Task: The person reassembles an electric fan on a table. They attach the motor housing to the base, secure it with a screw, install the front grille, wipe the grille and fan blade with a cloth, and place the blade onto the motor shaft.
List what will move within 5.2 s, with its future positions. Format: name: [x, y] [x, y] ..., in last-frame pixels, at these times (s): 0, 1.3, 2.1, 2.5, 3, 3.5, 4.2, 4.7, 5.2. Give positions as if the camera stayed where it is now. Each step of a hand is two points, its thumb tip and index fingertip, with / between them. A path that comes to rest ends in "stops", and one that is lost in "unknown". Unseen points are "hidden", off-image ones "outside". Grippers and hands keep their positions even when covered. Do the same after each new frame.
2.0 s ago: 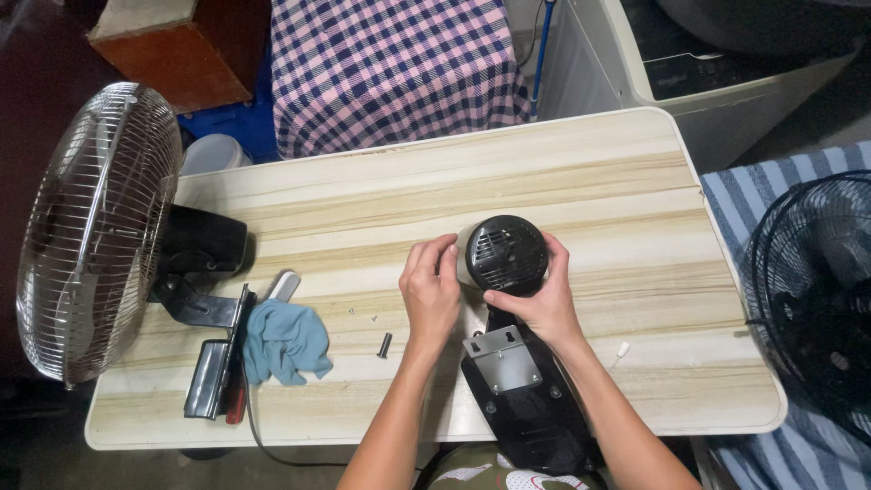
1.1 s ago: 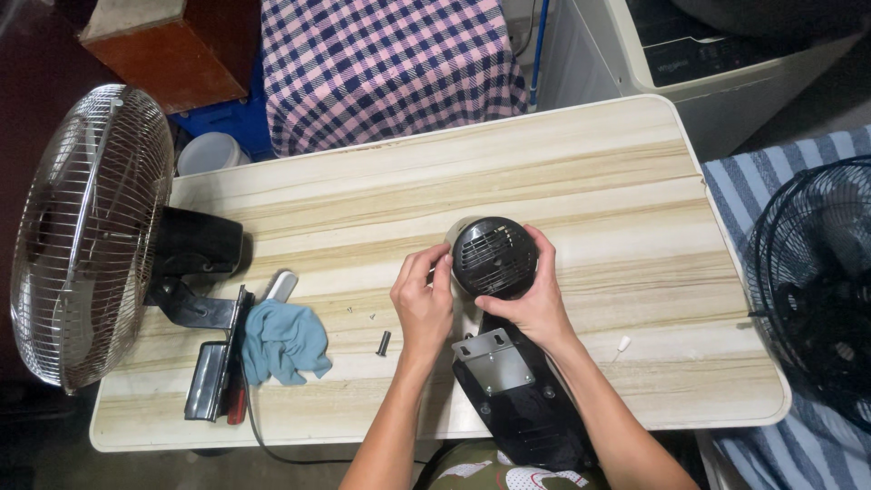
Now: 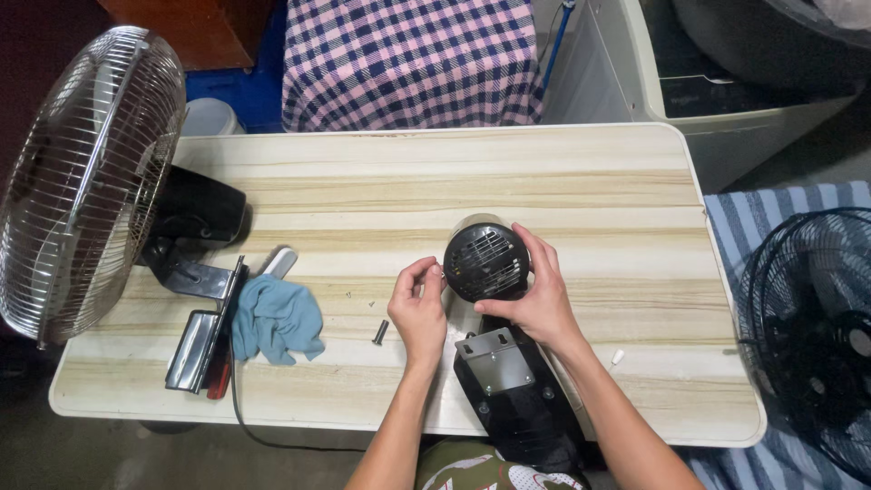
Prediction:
black fan motor and base assembly: [501, 336] [505, 338] [500, 338] [498, 338] [499, 338] [504, 337] [515, 338] [515, 338] [523, 356]
red-handled screwdriver: [222, 372] [222, 372] [222, 372] [235, 357] [279, 340] [357, 294] [473, 305] [480, 300] [510, 317]
left hand: [436, 267]/[436, 259] [488, 273]/[486, 257] [276, 327]/[259, 319] [257, 357]/[219, 378] [298, 343]/[271, 342] [360, 301]/[317, 289] [501, 308]/[458, 286] [509, 304]/[467, 281] [541, 323]/[507, 288]
right hand: [478, 310]/[517, 224] [483, 306]/[520, 225] [476, 308]/[517, 226] [477, 306]/[519, 223] [480, 306]/[519, 225] [482, 305]/[522, 225] [488, 303]/[526, 225] [489, 302]/[526, 224] [497, 299]/[523, 224]

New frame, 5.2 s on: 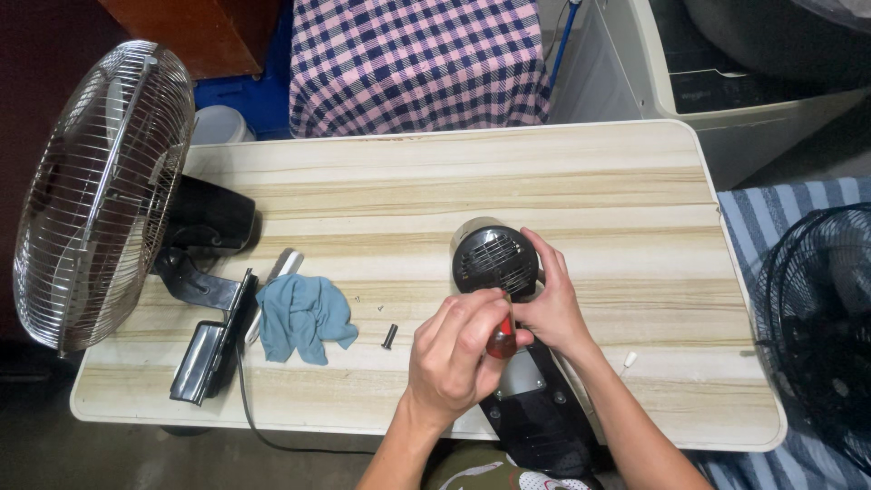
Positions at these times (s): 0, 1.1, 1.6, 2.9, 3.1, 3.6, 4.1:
black fan motor and base assembly: [524, 362] [518, 358] [541, 396] [534, 375] [543, 396] stops
red-handled screwdriver: [504, 329] [498, 315] [529, 323] [504, 296] [519, 318] stops
left hand: [537, 334]/[500, 300] [524, 323]/[485, 292] [540, 352]/[548, 337] [521, 348]/[515, 334] [534, 348]/[527, 340] [545, 351]/[544, 344] [563, 346]/[538, 331]

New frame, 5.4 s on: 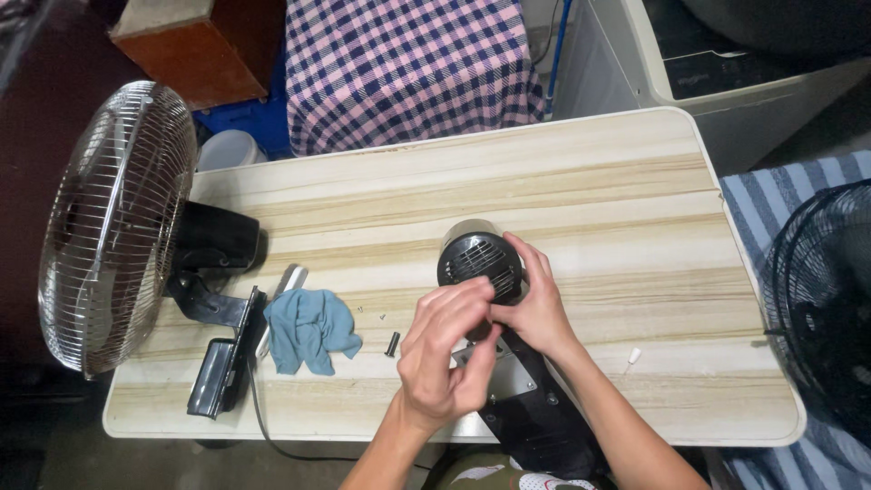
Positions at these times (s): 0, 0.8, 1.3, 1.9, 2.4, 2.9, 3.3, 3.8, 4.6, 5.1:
black fan motor and base assembly: [512, 362] [513, 365] [524, 374] [519, 371] [539, 387] [477, 274] [470, 279] [470, 278] [513, 364] [484, 355]
red-handled screwdriver: hidden hidden [465, 358] [467, 350] [491, 364] [499, 380] [512, 395] [496, 396] [457, 371] [328, 294]
left hand: [497, 324]/[471, 303] [502, 331]/[486, 312] [514, 337]/[490, 340] [508, 316]/[492, 333] [517, 339]/[503, 345] [535, 351]/[518, 355] [541, 350]/[519, 351] [519, 368]/[499, 371] [484, 348]/[468, 353] [244, 296]/[256, 291]
right hand: [482, 309]/[507, 233] [478, 309]/[509, 235] [481, 307]/[508, 234] [480, 306]/[508, 236] [485, 304]/[511, 237] [479, 309]/[504, 242] [478, 311]/[498, 244] [476, 314]/[498, 245] [477, 333]/[487, 276] [477, 331]/[476, 303]

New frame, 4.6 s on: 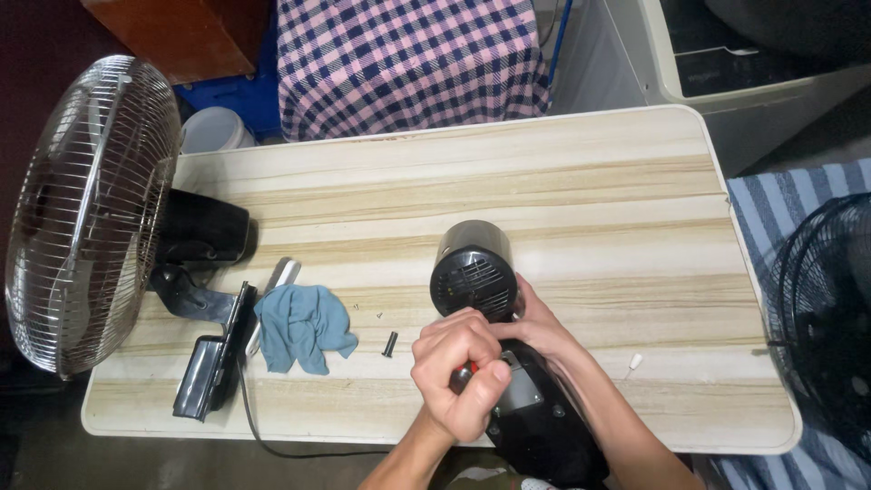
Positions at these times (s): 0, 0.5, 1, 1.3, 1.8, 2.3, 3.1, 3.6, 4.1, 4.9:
black fan motor and base assembly: [517, 365] [480, 357] [474, 332] [476, 328] [451, 325] [471, 306] [471, 304] [482, 305] [487, 305] [468, 304]
red-handled screwdriver: [463, 374] [309, 294] [348, 259] [353, 260] [333, 263] [350, 264] stops
left hand: [503, 362]/[485, 365] [238, 290]/[251, 285] [336, 271]/[330, 266] [346, 274]/[336, 271] [353, 290]/[340, 274] [470, 234]/[515, 249] [463, 323]/[468, 296] [459, 315]/[474, 285] [465, 310]/[474, 292] [467, 321]/[438, 282]
right hand: [482, 333]/[492, 272] [480, 328]/[478, 298] [489, 300]/[531, 252] [492, 299]/[527, 267] [465, 305]/[489, 281] [494, 299]/[573, 283] [512, 304]/[554, 287] [542, 315]/[536, 323] [514, 320]/[530, 311] [512, 329]/[531, 315]

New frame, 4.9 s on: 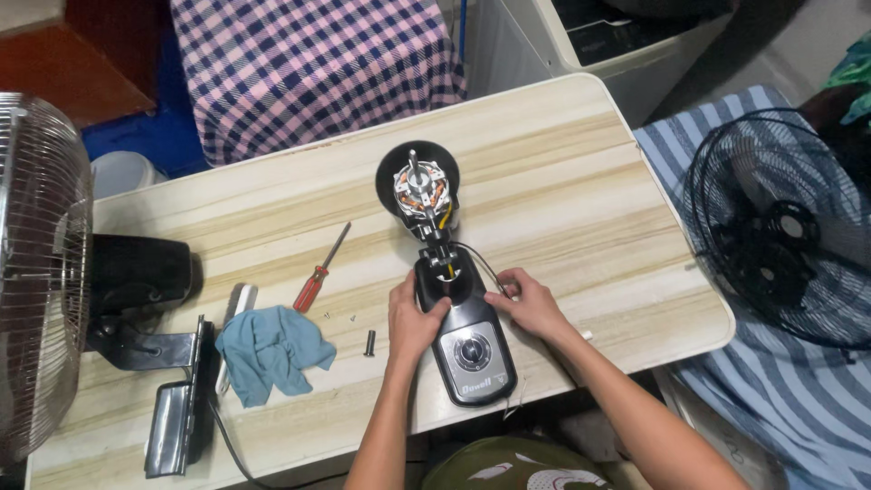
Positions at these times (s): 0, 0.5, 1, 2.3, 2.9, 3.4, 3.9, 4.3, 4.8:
light blue cloth: [272, 351] [272, 351] hidden [311, 316] [373, 331] [352, 299] [303, 319] [350, 317] [359, 324]
black slotted motor front cover with handle: [755, 265] [755, 265] [764, 266] [416, 369] [377, 305] [350, 372] [321, 353] [346, 375] [371, 362]
left hand: [446, 300]/[410, 270] [540, 286]/[537, 287] [625, 288]/[618, 288] [321, 339]/[289, 324] [372, 377]/[366, 363] [313, 318]/[308, 306] [259, 342]/[268, 320] [327, 383]/[323, 348] [343, 368]/[331, 344]
right hand: [489, 299]/[503, 283] [678, 262]/[682, 263] [722, 262]/[731, 261] [451, 305]/[392, 316] [380, 290]/[325, 313] [360, 307]/[305, 327] [330, 316]/[340, 291] [364, 314]/[288, 346] [384, 319]/[346, 351]

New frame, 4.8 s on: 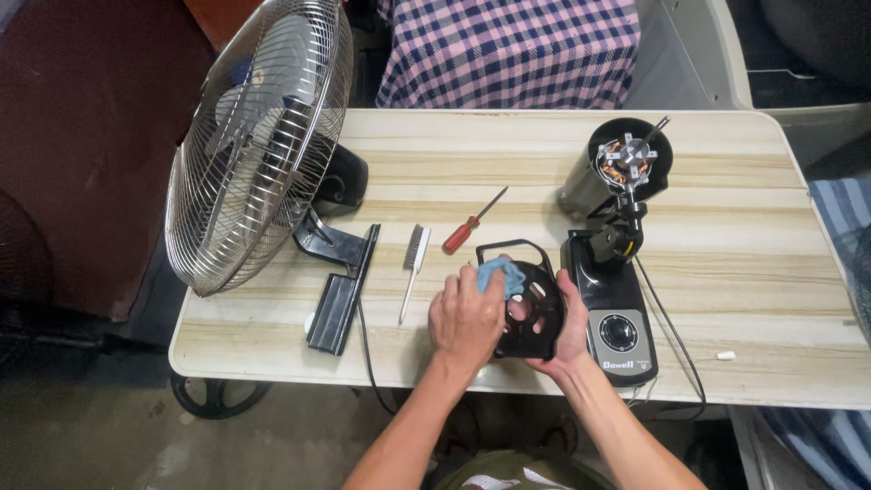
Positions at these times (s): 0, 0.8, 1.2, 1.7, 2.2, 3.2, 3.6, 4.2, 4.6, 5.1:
light blue cloth: [498, 278] [504, 314] [408, 286] [408, 310] stops
black slotted motor front cover with handle: [524, 308] [531, 302] [558, 291] [586, 254] [650, 141] [614, 167] [615, 164] [607, 174] stops
left hand: [505, 302]/[503, 277] [501, 330]/[494, 317] [456, 285]/[435, 263] [551, 259]/[539, 237] [610, 147]/[595, 129] [586, 167]/[568, 159] [592, 179]/[566, 158] [582, 170]/[569, 156] [581, 161]/[569, 147] [589, 163]/[576, 154]
right hand: [557, 269]/[519, 285] [581, 263]/[513, 253] [587, 279]/[558, 246] [621, 263]/[646, 209] [700, 156]/[700, 125] [654, 173]/[660, 154] [650, 188]/[658, 153] [643, 169]/[632, 166] [646, 164]/[634, 163] [640, 165]/[629, 156]

